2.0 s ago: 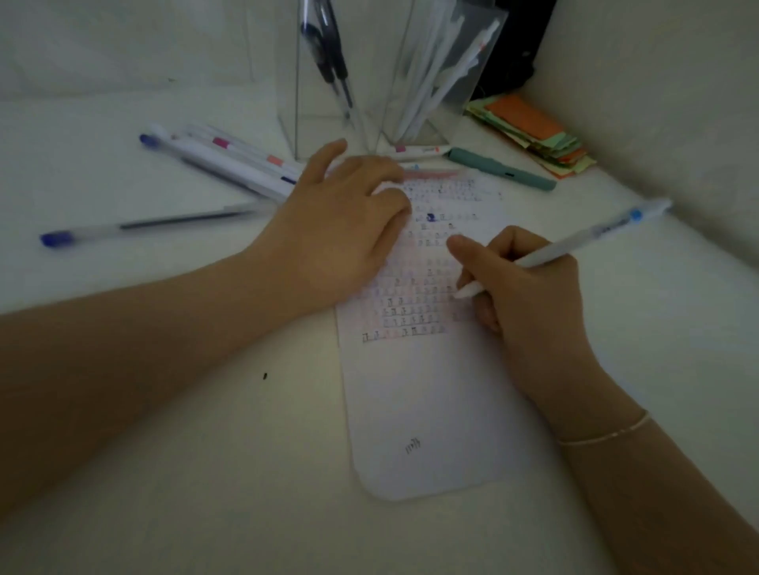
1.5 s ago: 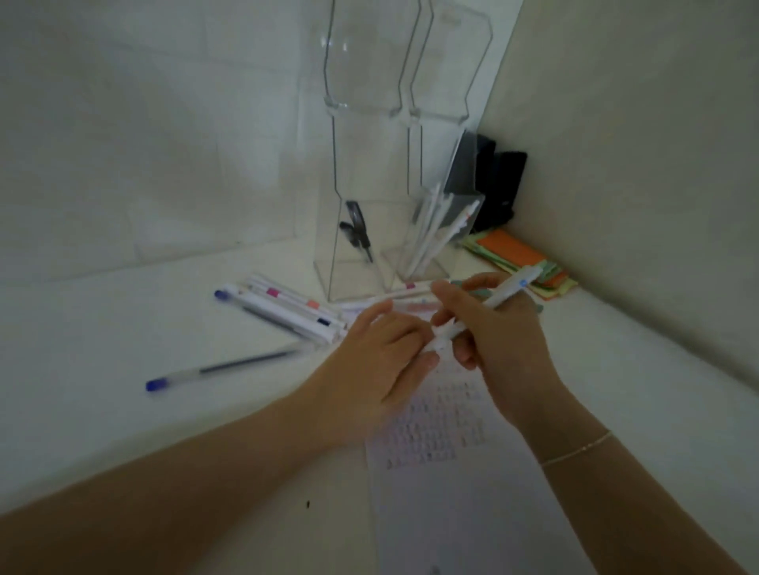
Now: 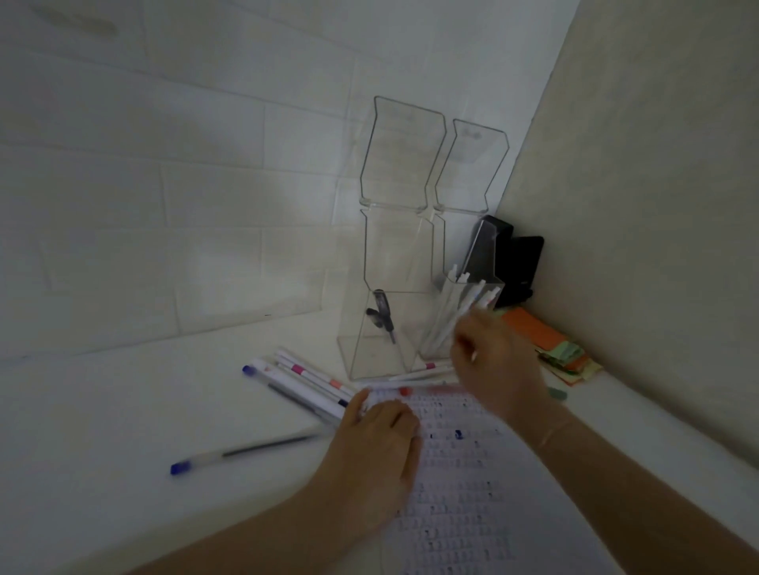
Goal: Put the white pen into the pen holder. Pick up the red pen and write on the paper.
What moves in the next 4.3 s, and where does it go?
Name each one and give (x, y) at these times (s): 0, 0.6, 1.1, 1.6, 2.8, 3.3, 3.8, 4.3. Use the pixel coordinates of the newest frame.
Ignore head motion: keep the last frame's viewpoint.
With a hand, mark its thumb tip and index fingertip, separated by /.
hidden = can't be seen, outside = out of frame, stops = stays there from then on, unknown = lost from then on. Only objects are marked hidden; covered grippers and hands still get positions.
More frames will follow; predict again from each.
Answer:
red pen: (432, 390) (432, 390) (457, 381) (500, 426) (553, 501) (552, 496) (569, 503) (565, 524)
left hand: (416, 437)/(415, 444) (415, 437)/(419, 434) (442, 419)/(439, 417) (477, 462)/(443, 477) (451, 478)/(412, 486) (450, 480)/(411, 486) (448, 467)/(434, 466) (463, 504)/(459, 481)
right hand: (461, 339)/(459, 348) (442, 440)/(437, 413) (443, 373)/(455, 377) (451, 404)/(443, 446) (479, 504)/(494, 536) (480, 503)/(497, 535) (480, 488)/(507, 534) (528, 463)/(516, 499)

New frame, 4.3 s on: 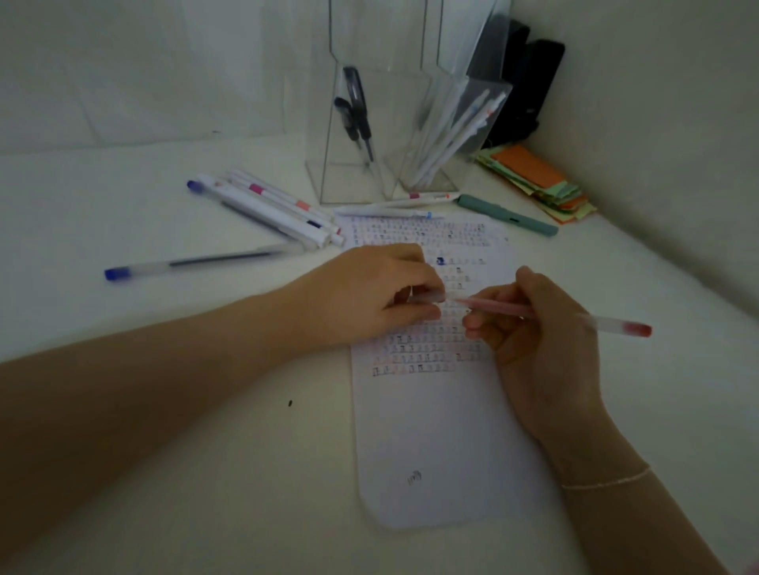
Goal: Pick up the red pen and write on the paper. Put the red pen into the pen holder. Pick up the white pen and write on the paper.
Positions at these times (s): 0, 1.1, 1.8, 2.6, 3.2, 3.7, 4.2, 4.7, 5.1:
red pen: (548, 315) (517, 249) outside hidden hidden hidden (341, 145) stops
white pen with blue label: (387, 213) (387, 213) (387, 213) (520, 142) (489, 160) (552, 184) (574, 282) (558, 306) (555, 303)
left hand: (441, 309)/(438, 294) (480, 215)/(449, 267) outside (445, 37)/(444, 51) (459, 178)/(420, 212) (432, 185)/(417, 179) (424, 270)/(432, 265) stops
right hand: (515, 269)/(498, 299) (481, 229)/(473, 244) (419, 205)/(407, 194) (464, 157)/(481, 152) (489, 126)/(482, 137) (572, 97)/(574, 175) (566, 214)/(520, 261) (475, 300)/(487, 333) (472, 307)/(483, 334)

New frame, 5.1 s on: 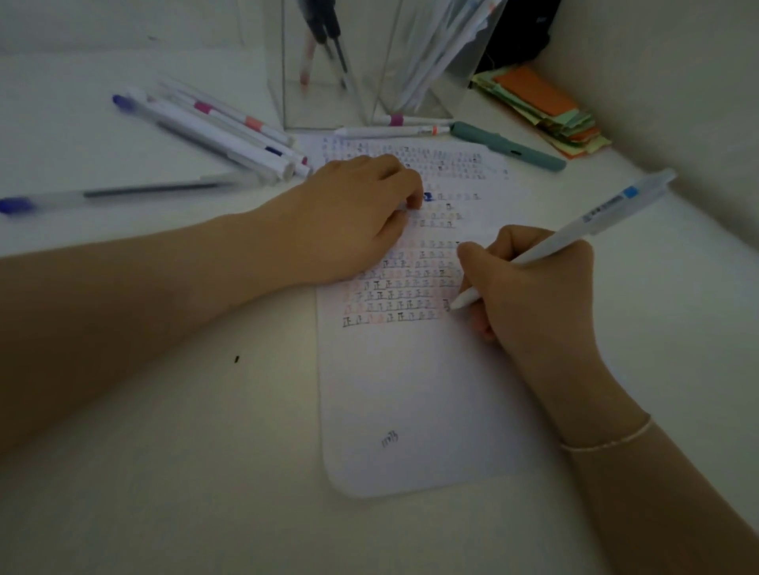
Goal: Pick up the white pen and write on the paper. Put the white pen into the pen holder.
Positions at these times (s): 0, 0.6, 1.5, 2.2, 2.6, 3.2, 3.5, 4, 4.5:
white pen with blue label: (562, 238) (561, 236) (555, 153) (514, 117) outside hidden hidden hidden hidden
white pen with orange label: (394, 130) (394, 130) (394, 130) (394, 130) (394, 130) (394, 130) (394, 130) (394, 130) (408, 55)
left hand: (405, 209)/(415, 199) (406, 208)/(414, 200) (456, 205)/(439, 200) (432, 185)/(414, 201) (402, 175)/(395, 153) (404, 173)/(404, 136) (398, 177)/(404, 139) (394, 187)/(392, 178) (422, 144)/(400, 124)
right hand: (462, 249)/(475, 280) (464, 244)/(481, 277) (436, 151)/(475, 188) (578, 62)/(521, 127) outside outside outside (418, 123)/(397, 107) (415, 93)/(426, 83)

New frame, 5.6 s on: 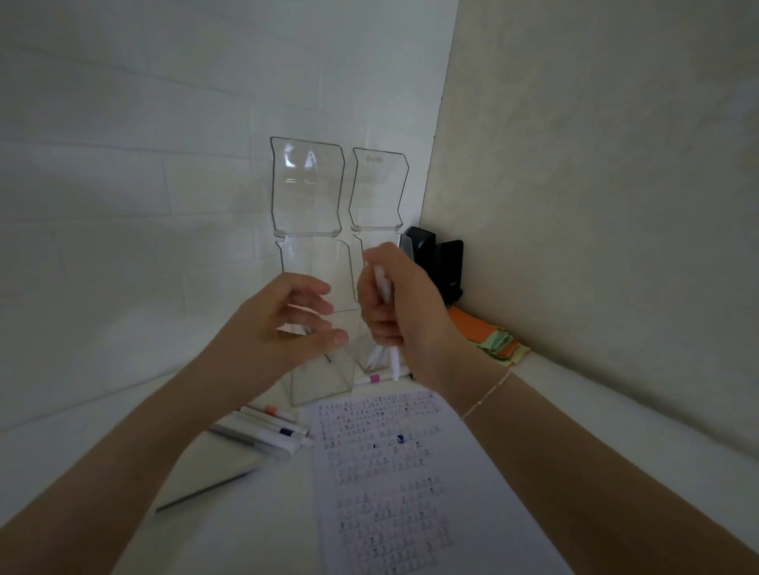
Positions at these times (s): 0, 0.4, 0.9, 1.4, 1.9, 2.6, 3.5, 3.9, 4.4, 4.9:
white pen with orange label: (388, 320) (463, 332) (489, 489) (498, 483) (497, 480) (491, 479) (427, 379) (405, 375) (377, 285) hidden
left hand: (356, 336)/(336, 296) (369, 386)/(370, 331) outside/(395, 458) outside/(397, 462) outside/(398, 464) outside/(398, 463) (438, 460)/(440, 516) (435, 448)/(429, 492) (326, 429)/(320, 419) (329, 432)/(322, 413)
right hand: (361, 250)/(375, 294) (411, 285)/(436, 338) (420, 470)/(428, 488) (445, 493)/(466, 519) (447, 488)/(472, 515) (448, 485)/(473, 517) (416, 303)/(440, 295) (394, 306)/(398, 289) (377, 255)/(382, 264) (398, 379)/(386, 377)

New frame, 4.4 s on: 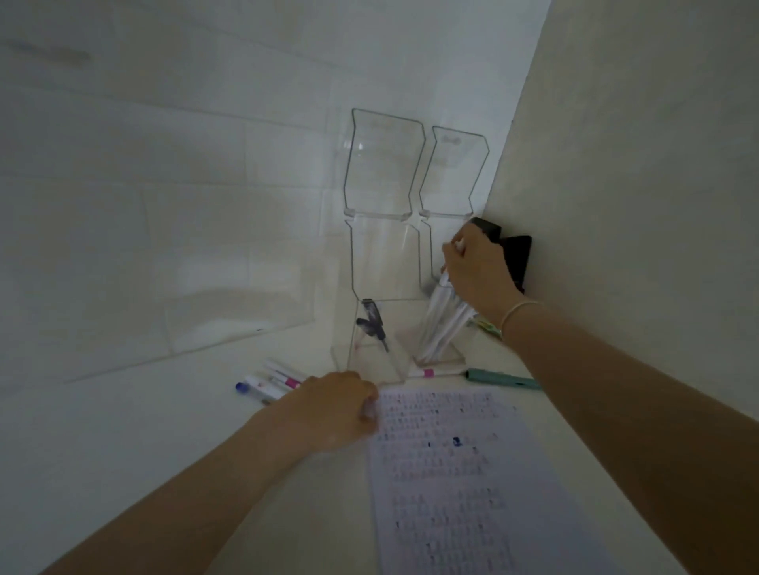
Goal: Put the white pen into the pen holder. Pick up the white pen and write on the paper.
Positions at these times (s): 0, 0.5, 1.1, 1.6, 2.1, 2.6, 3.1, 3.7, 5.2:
white pen with pink grip: (438, 372) (438, 372) (448, 360) (443, 328) (570, 408) (574, 512) (572, 510) (567, 516) (521, 519)
left hand: (380, 419)/(373, 407) (383, 421)/(375, 400) (407, 378)/(398, 345) (417, 350)/(421, 367) (499, 418)/(488, 436) (472, 491)/(445, 479) (471, 492)/(445, 474) (458, 485)/(451, 481) (482, 457)/(453, 480)
right hand: (448, 243)/(451, 254) (455, 376)/(441, 372) (445, 350)/(438, 358) (425, 320)/(455, 300) (520, 375)/(507, 410) (522, 509)/(528, 536) (526, 511)/(536, 538) (519, 512)/(531, 543) (514, 483)/(492, 509)

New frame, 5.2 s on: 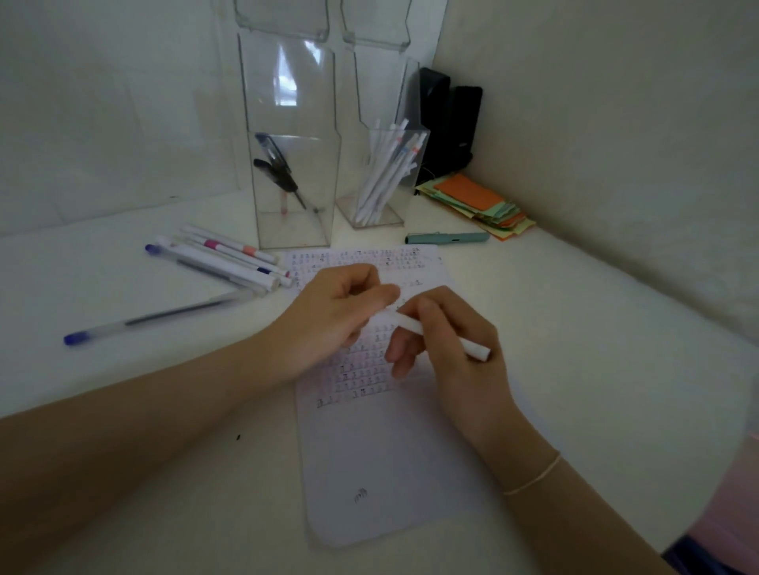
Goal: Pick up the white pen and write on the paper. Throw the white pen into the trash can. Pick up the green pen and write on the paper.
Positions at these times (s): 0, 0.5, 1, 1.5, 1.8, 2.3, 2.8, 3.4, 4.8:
white pen with pink grip: (427, 331) outside outside hidden hidden hidden hidden hidden hidden
green pen: (446, 238) (446, 238) (446, 238) (446, 238) (446, 238) (447, 239) (392, 243) (426, 233) (493, 333)
left hand: (397, 287)/(364, 304) (569, 288)/(578, 308) (709, 467)/(675, 423) (709, 425)/(673, 407) (463, 294)/(469, 286) (405, 289)/(402, 291) (384, 260)/(378, 183) (411, 246)/(423, 228) (397, 301)/(355, 283)
right hand: (422, 302)/(399, 324) outside outside outside (523, 257)/(499, 236) (434, 236)/(426, 231) (379, 241)/(363, 222) (392, 214)/(407, 234) (421, 323)/(434, 339)

